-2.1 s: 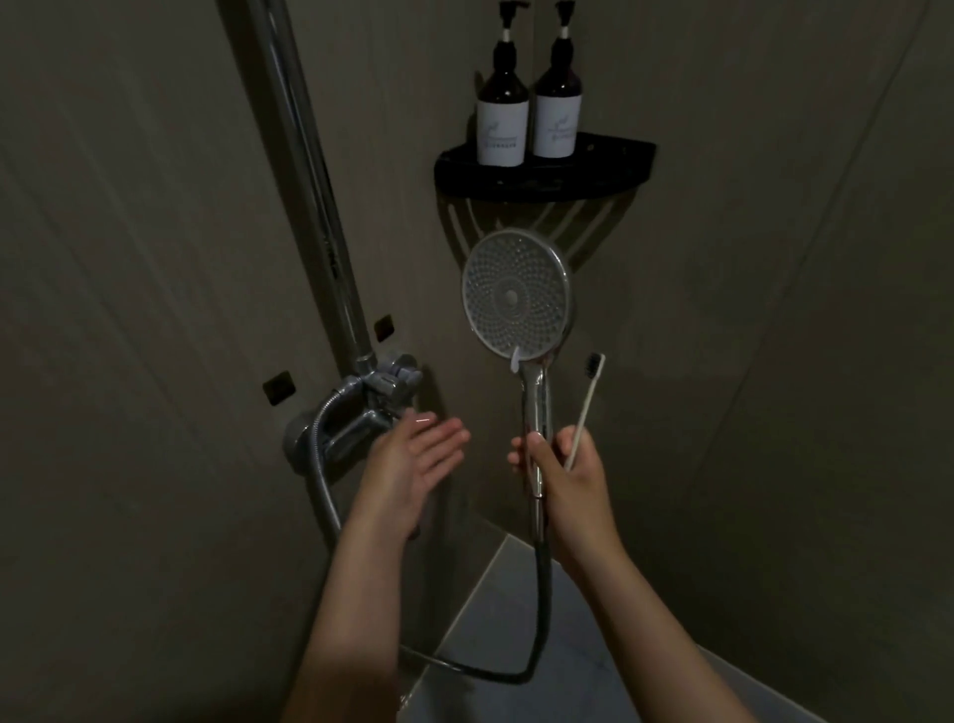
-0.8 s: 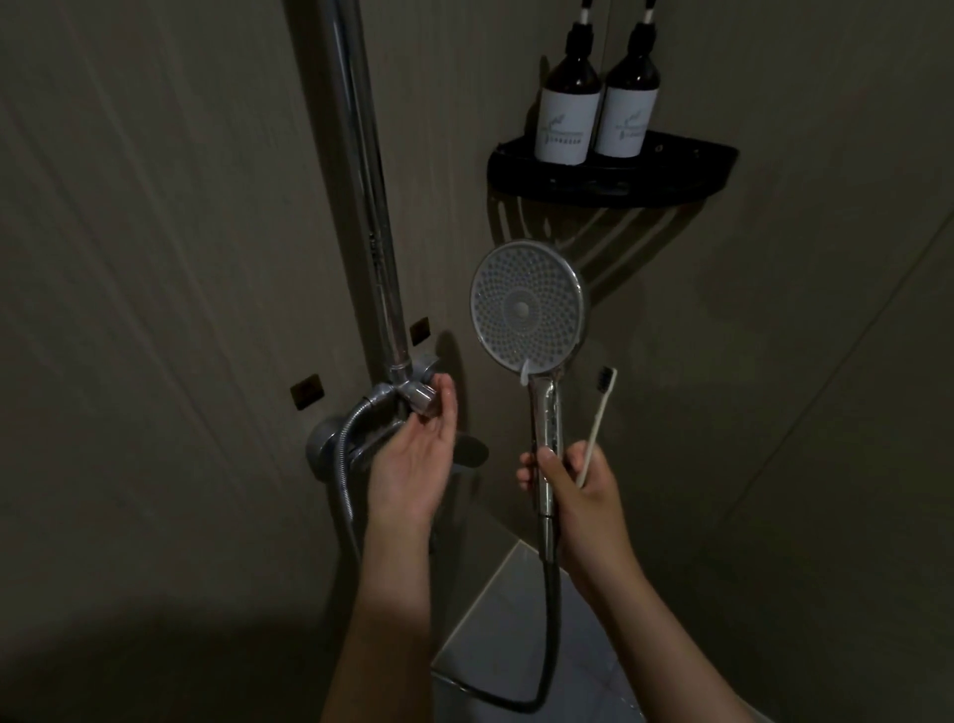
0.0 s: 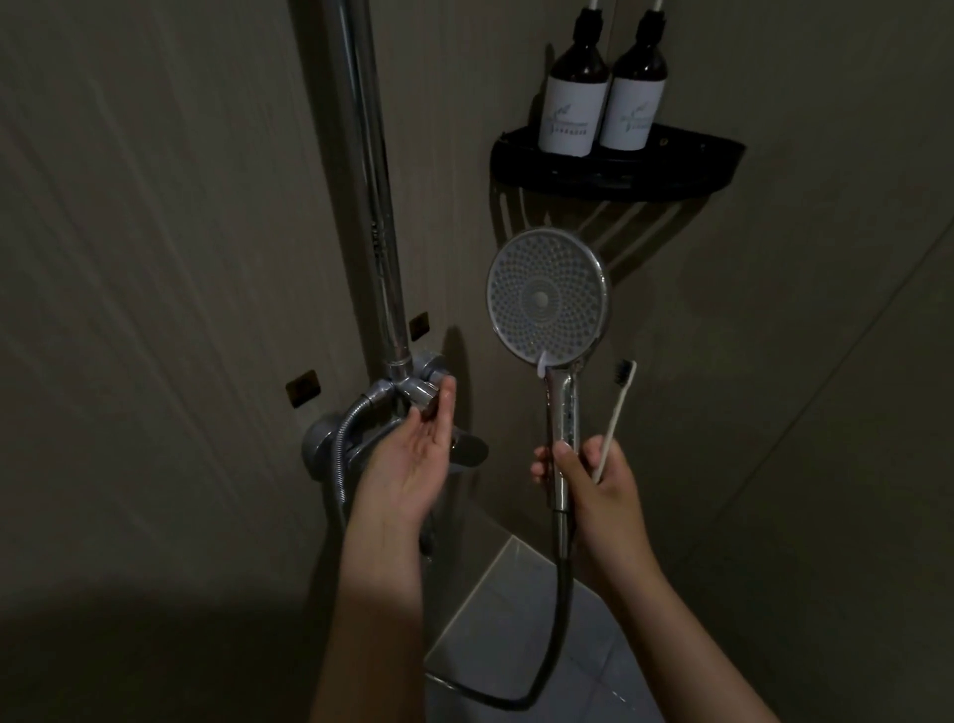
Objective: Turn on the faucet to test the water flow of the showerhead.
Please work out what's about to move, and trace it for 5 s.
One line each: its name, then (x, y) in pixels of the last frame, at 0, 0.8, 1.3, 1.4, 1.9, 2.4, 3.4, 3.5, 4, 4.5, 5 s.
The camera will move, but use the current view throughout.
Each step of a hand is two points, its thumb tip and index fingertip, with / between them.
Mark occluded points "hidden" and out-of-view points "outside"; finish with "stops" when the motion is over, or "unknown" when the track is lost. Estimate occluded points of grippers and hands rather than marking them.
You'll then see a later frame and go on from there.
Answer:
chrome handheld showerhead: (550, 331) (564, 324) (562, 331) (570, 333) (569, 330) (591, 345) (665, 379) (671, 380) (698, 392) (701, 408) (722, 427)
white toothbrush with black bristles: (614, 419) (623, 414) (624, 421) (629, 423) (630, 421) (645, 436) (724, 483) (732, 486) (756, 503) (764, 516) (783, 536)
chrome faucet lever: (459, 447) (459, 447) (459, 447) (459, 447) (459, 447) (459, 447) (474, 456) (475, 456) (476, 459) (477, 462) (483, 473)
left hand: (427, 402)/(450, 390) (433, 406)/(459, 382) (429, 389)/(453, 374) (426, 385)/(451, 369) (430, 380)/(443, 379) (402, 422)/(424, 426) (462, 449)/(469, 449) (461, 448)/(468, 448) (458, 446)/(455, 443) (453, 448)/(449, 449) (451, 456)/(456, 451)
right hand: (559, 444)/(587, 458) (565, 434)/(590, 450) (567, 444)/(593, 460) (571, 443)/(597, 459) (572, 440)/(595, 455) (589, 454)/(606, 467) (649, 495)/(682, 516) (653, 497)/(687, 519) (672, 510)/(712, 538) (679, 525)/(712, 550) (692, 539)/(731, 569)

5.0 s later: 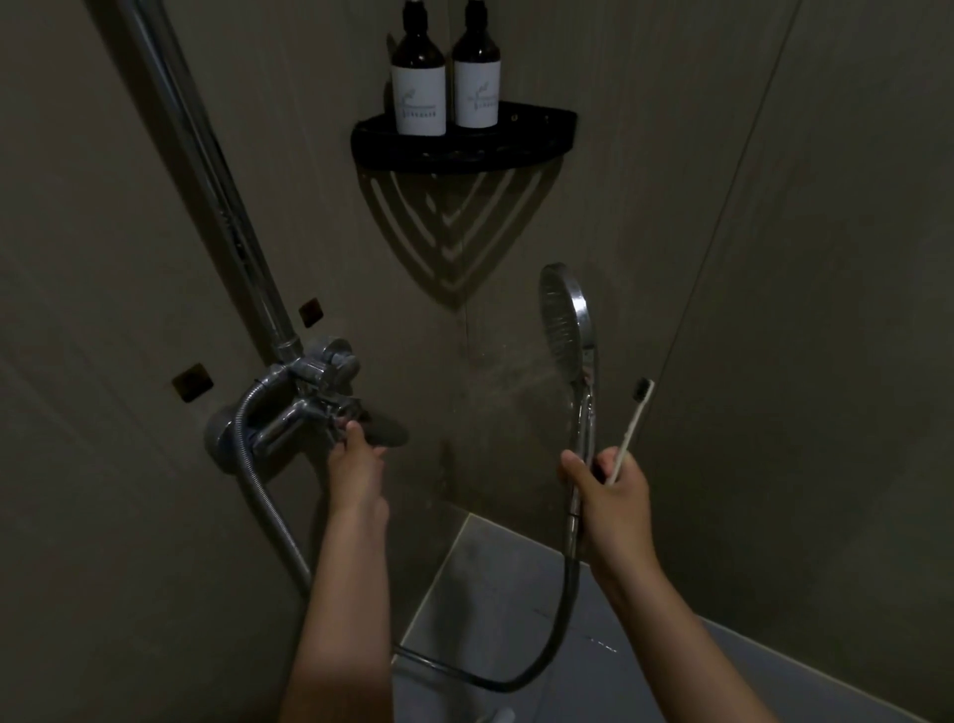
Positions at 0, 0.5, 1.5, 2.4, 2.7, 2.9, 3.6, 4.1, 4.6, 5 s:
chrome handheld showerhead: (575, 352) (609, 365) outside hidden hidden hidden hidden hidden hidden hidden
white toothbrush with black bristles: (630, 431) (660, 448) outside hidden hidden hidden hidden hidden hidden hidden
left hand: (357, 426)/(366, 423) (359, 434)/(359, 424) outside unknown
right hand: (566, 451)/(595, 467) (592, 463)/(624, 480) outside unknown

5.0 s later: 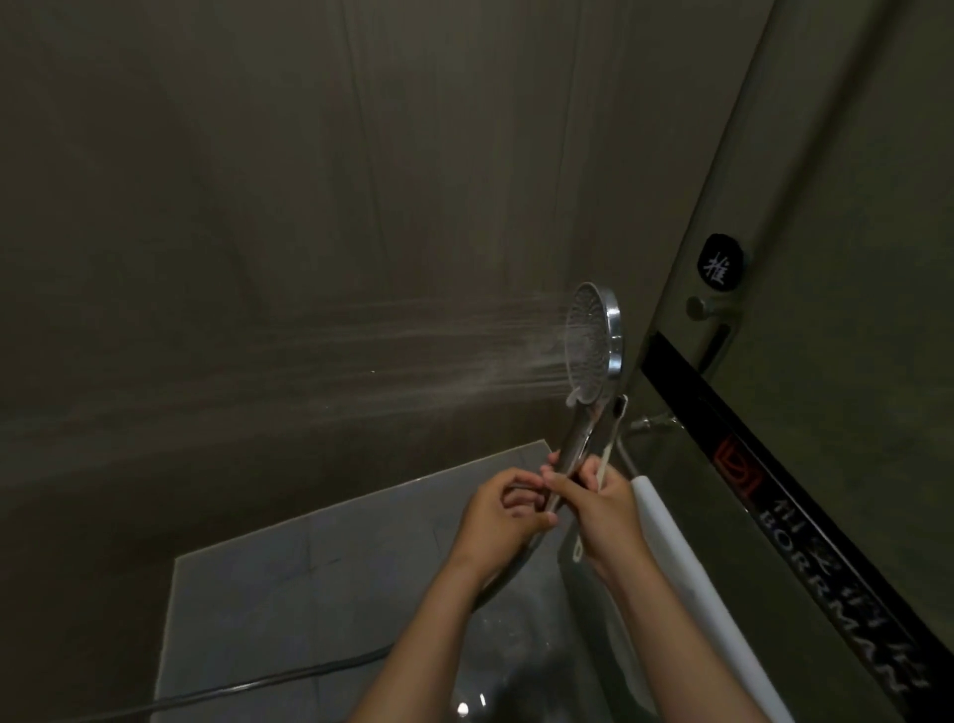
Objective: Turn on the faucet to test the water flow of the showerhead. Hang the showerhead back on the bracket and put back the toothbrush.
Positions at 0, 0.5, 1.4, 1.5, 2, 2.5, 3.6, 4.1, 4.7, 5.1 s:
chrome handheld showerhead: (593, 370) (507, 352) (185, 345) (145, 348) outside outside outside outside outside outside
white toothbrush with black bristles: (605, 462) (533, 430) (228, 406) (191, 409) (41, 441) outside outside outside outside outside
left hand: (556, 524)/(547, 489) (495, 506)/(484, 476) (207, 489)/(193, 461) (167, 490)/(150, 464) (20, 520)/outside outside outside outside outside outside
right hand: (545, 480)/(552, 462) (480, 465)/(483, 448) (185, 452)/(190, 444) (145, 456)/(154, 450) outside/(3, 486) outside outside outside outside outside

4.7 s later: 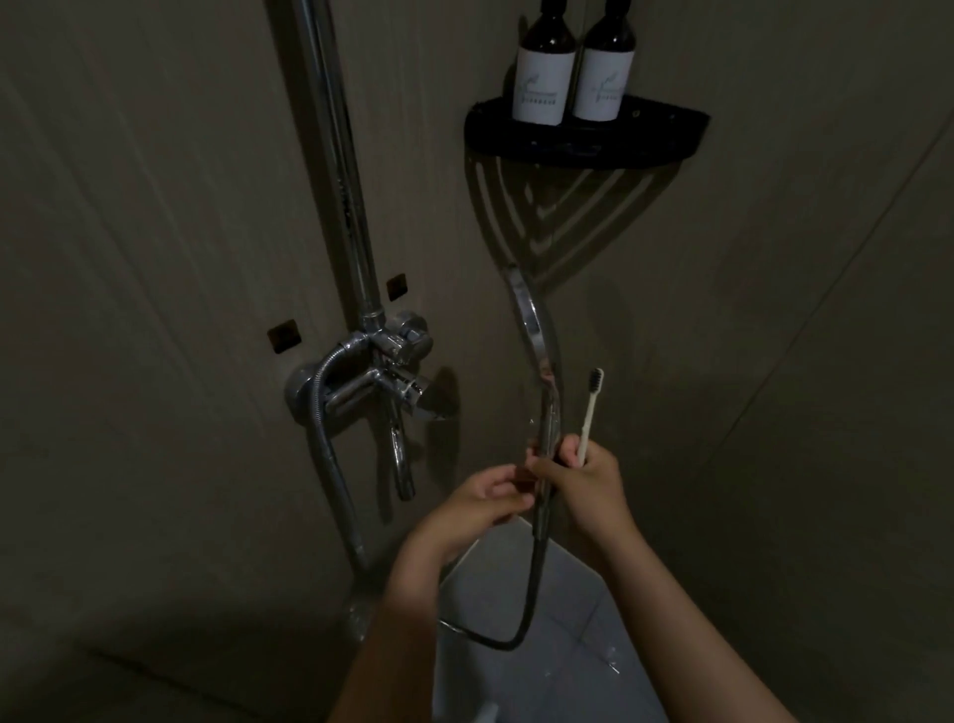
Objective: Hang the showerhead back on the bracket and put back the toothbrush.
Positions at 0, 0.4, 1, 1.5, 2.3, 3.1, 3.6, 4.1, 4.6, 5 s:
chrome handheld showerhead: (537, 350) (504, 352) (487, 345) (562, 261) (577, 70) outside hidden hidden hidden hidden
white toothbrush with black bristles: (589, 419) (573, 420) (571, 404) (620, 344) (592, 205) outside hidden hidden hidden hidden
left hand: (531, 502)/(541, 472) (528, 506)/(544, 483) (556, 487)/(569, 464) (571, 408)/(579, 381) (565, 225)/(556, 196) outside outside outside outside outside
right hand: (534, 465)/(571, 465) (517, 473)/(539, 468) (531, 452)/(561, 464) (567, 387)/(572, 386) (545, 222)/(547, 232) outside outside unknown

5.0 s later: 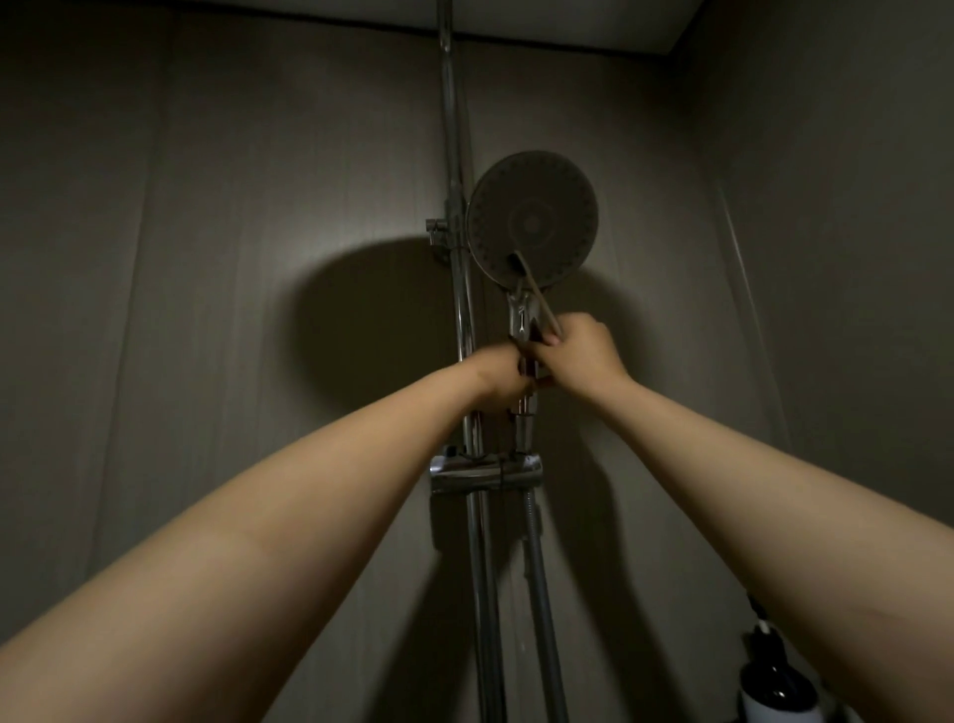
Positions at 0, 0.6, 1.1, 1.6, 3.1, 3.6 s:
chrome handheld showerhead: (529, 249) (513, 251) (526, 292) (525, 295) (528, 382) hidden
white toothbrush with black bristles: (538, 295) (535, 300) (540, 336) (551, 340) outside outside
left hand: (541, 378)/(542, 371) (539, 380)/(540, 365) (536, 416)/(529, 409) (511, 390)/(498, 375) outside outside
right hand: (535, 343)/(542, 355) (526, 345)/(536, 359) (533, 382)/(552, 394) (530, 388)/(552, 401) outside outside

